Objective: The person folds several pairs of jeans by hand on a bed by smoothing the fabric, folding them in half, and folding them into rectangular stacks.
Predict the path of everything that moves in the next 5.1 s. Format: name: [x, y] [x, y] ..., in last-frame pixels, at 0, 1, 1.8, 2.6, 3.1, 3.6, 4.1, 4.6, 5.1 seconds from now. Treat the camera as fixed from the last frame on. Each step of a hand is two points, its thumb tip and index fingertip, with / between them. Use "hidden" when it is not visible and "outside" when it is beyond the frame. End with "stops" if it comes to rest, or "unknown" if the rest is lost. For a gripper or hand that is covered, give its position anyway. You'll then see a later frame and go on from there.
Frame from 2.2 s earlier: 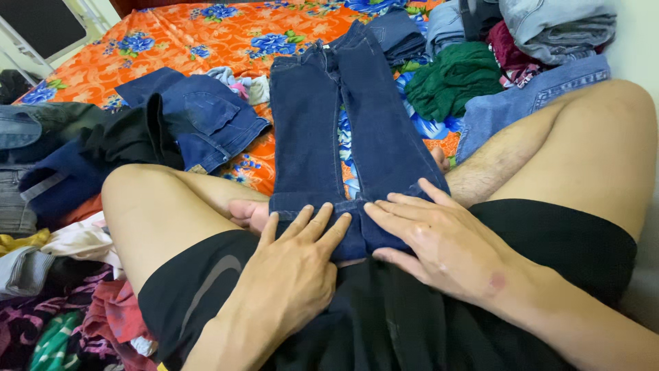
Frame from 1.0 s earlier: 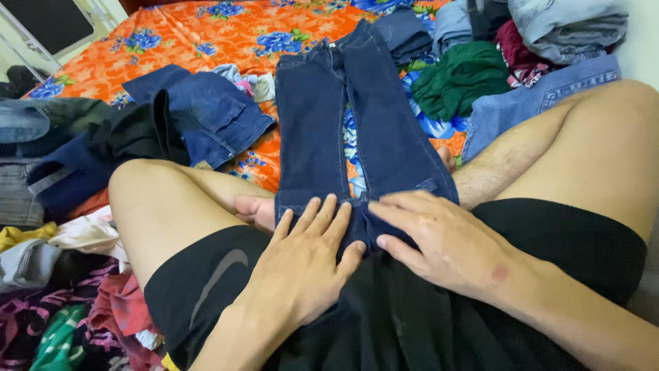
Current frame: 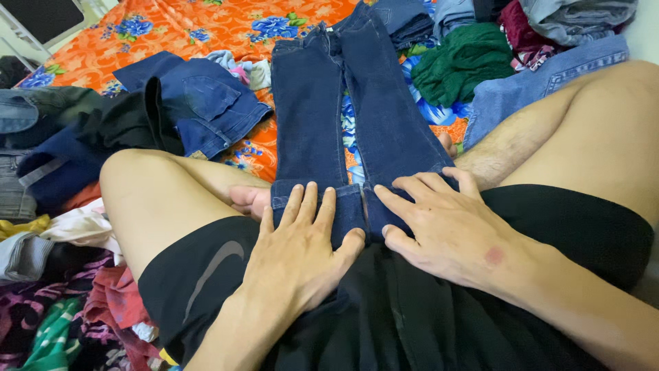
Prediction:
dark blue jeans with light stitching: [351, 123] [354, 121] [353, 123] [353, 109] stops
left hand: [360, 236]/[331, 194] [358, 242]/[360, 199] [331, 277]/[341, 205] [307, 168]/[299, 158] [296, 181]/[286, 173] [286, 183]/[268, 171] [283, 177]/[277, 175] [282, 185]/[281, 178] [297, 186]/[302, 185]
right hand: [389, 232]/[380, 195] [373, 246]/[369, 197] [402, 252]/[368, 194] [343, 169]/[331, 176] [333, 152]/[341, 158] [340, 170]/[360, 145] [342, 177]/[344, 159] [336, 185]/[327, 168] [333, 186]/[318, 178]

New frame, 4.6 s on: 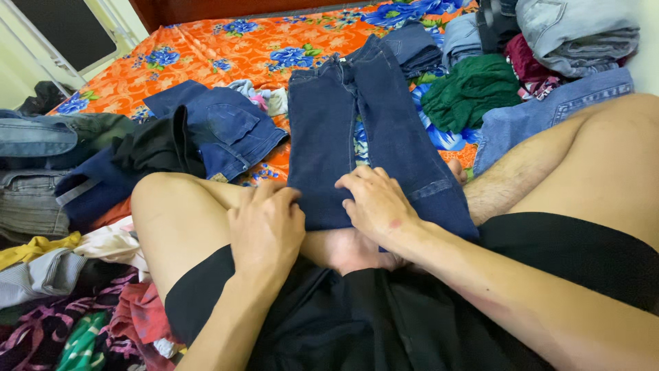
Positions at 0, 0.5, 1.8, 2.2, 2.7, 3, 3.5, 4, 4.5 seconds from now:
left hand: [298, 208]/[297, 201] [311, 209]/[315, 207] [325, 213]/[305, 219] [335, 213]/[318, 213] [385, 265]/[418, 222] [408, 259]/[414, 218] [415, 188]/[415, 180] [407, 199]/[388, 198] [403, 198]/[371, 183]
right hand: [349, 208]/[340, 192] [346, 210]/[331, 201] [341, 211]/[353, 234] [336, 188]/[336, 191] [472, 234]/[430, 200] [482, 259]/[433, 196] [458, 174]/[442, 179] [450, 169]/[465, 155] [448, 175]/[461, 159]

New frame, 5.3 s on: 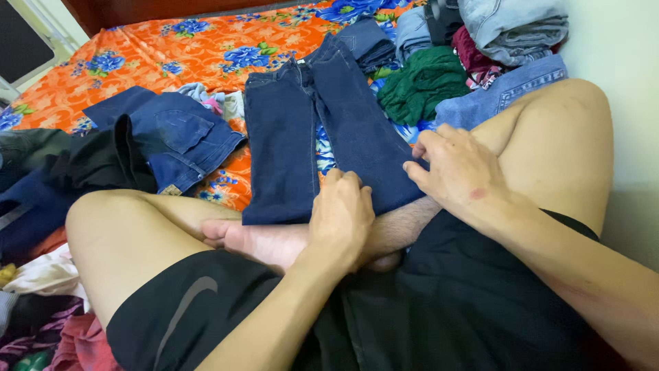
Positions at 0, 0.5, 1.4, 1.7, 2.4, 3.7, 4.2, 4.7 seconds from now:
dark blue jeans with light stitching: [322, 132] [325, 134] [321, 133] [324, 132] [323, 122] [319, 124] [322, 127] [307, 113]
left hand: [367, 194]/[358, 192] [421, 233]/[393, 199] [413, 245]/[392, 208] [410, 246]/[394, 199] [372, 165]/[364, 151] [358, 182]/[338, 164] [372, 188]/[371, 165] [285, 246]/[290, 213]
right hand: [411, 169]/[421, 161] [355, 183]/[371, 199] [369, 181]/[390, 172] [390, 178]/[394, 135] [394, 137]/[389, 139] [386, 174]/[398, 153] [381, 177]/[388, 169] [310, 231]/[299, 192]

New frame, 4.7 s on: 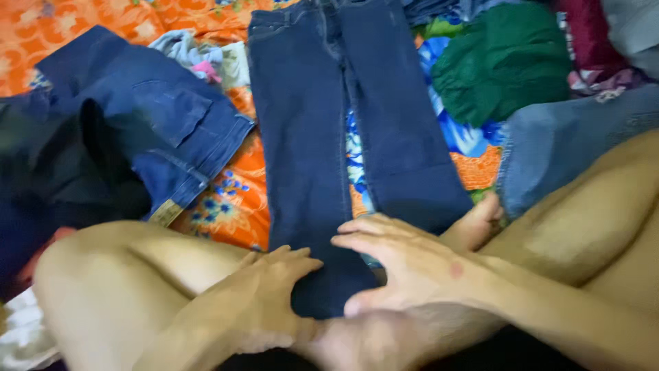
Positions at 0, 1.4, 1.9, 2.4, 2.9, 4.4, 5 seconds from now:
dark blue jeans with light stitching: [348, 132] [347, 125] [341, 128] [348, 122] [348, 120] [344, 100] [342, 100]
left hand: [321, 337]/[320, 264] [277, 222]/[265, 220] [319, 245]/[306, 208] [319, 246]/[295, 205] [293, 253]/[293, 228] [283, 168]/[266, 171] [307, 193]/[296, 160]
right hand: [352, 316]/[334, 245] [335, 209]/[350, 209] [321, 234]/[314, 200] [320, 234]/[319, 200] [344, 252]/[330, 227] [329, 155]/[344, 156] [300, 179]/[308, 155]

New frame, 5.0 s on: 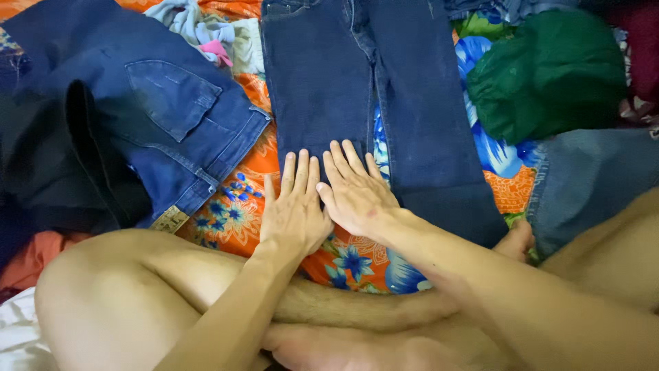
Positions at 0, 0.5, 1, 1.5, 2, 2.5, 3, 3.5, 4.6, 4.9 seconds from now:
dark blue jeans with light stitching: [374, 105] [370, 98] [373, 103] [378, 102] [376, 115] [381, 116] [394, 102] [396, 106] [388, 103] [391, 103]
left hand: [327, 206]/[315, 166] [327, 213]/[295, 174] [335, 229]/[312, 178] [333, 228]/[276, 185] [360, 243]/[372, 207] [421, 267]/[431, 237] [407, 178]/[401, 177] [445, 190]/[432, 190] [441, 177]/[405, 162] [467, 196]/[454, 151]
right hand: [321, 190]/[328, 162] [311, 194]/[330, 158] [324, 208]/[327, 170] [341, 215]/[347, 170] [467, 203]/[463, 194] [499, 229]/[466, 204] [499, 218]/[475, 173] [511, 162]/[498, 154] [487, 155]/[513, 126] [466, 173]/[465, 128]

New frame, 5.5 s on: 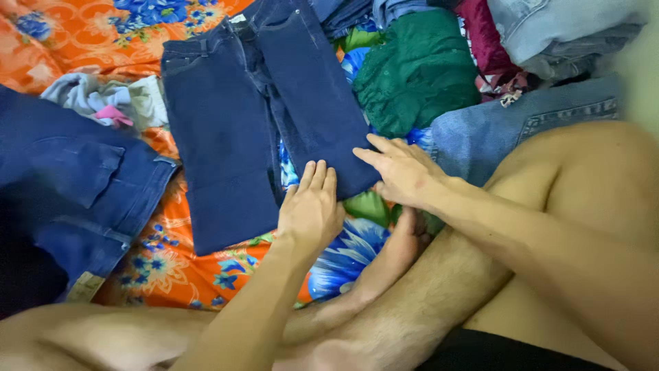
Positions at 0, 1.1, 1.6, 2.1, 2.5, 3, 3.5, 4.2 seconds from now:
dark blue jeans with light stitching: [270, 126] [282, 140] [281, 141] [279, 140] [281, 140] [280, 138] [278, 141] [266, 158]
left hand: [339, 211]/[331, 175] [324, 190]/[316, 196] [318, 183]/[297, 187] [344, 200]/[336, 165] [350, 212]/[319, 178] [223, 281]/[225, 221] [221, 266]/[222, 229] [197, 283]/[205, 259]
right hand: [380, 191]/[358, 156] [360, 164]/[376, 148] [370, 159]/[390, 154] [351, 188]/[347, 153] [347, 188]/[354, 150] [279, 253]/[256, 220] [278, 243]/[258, 215] [259, 253]/[262, 233]

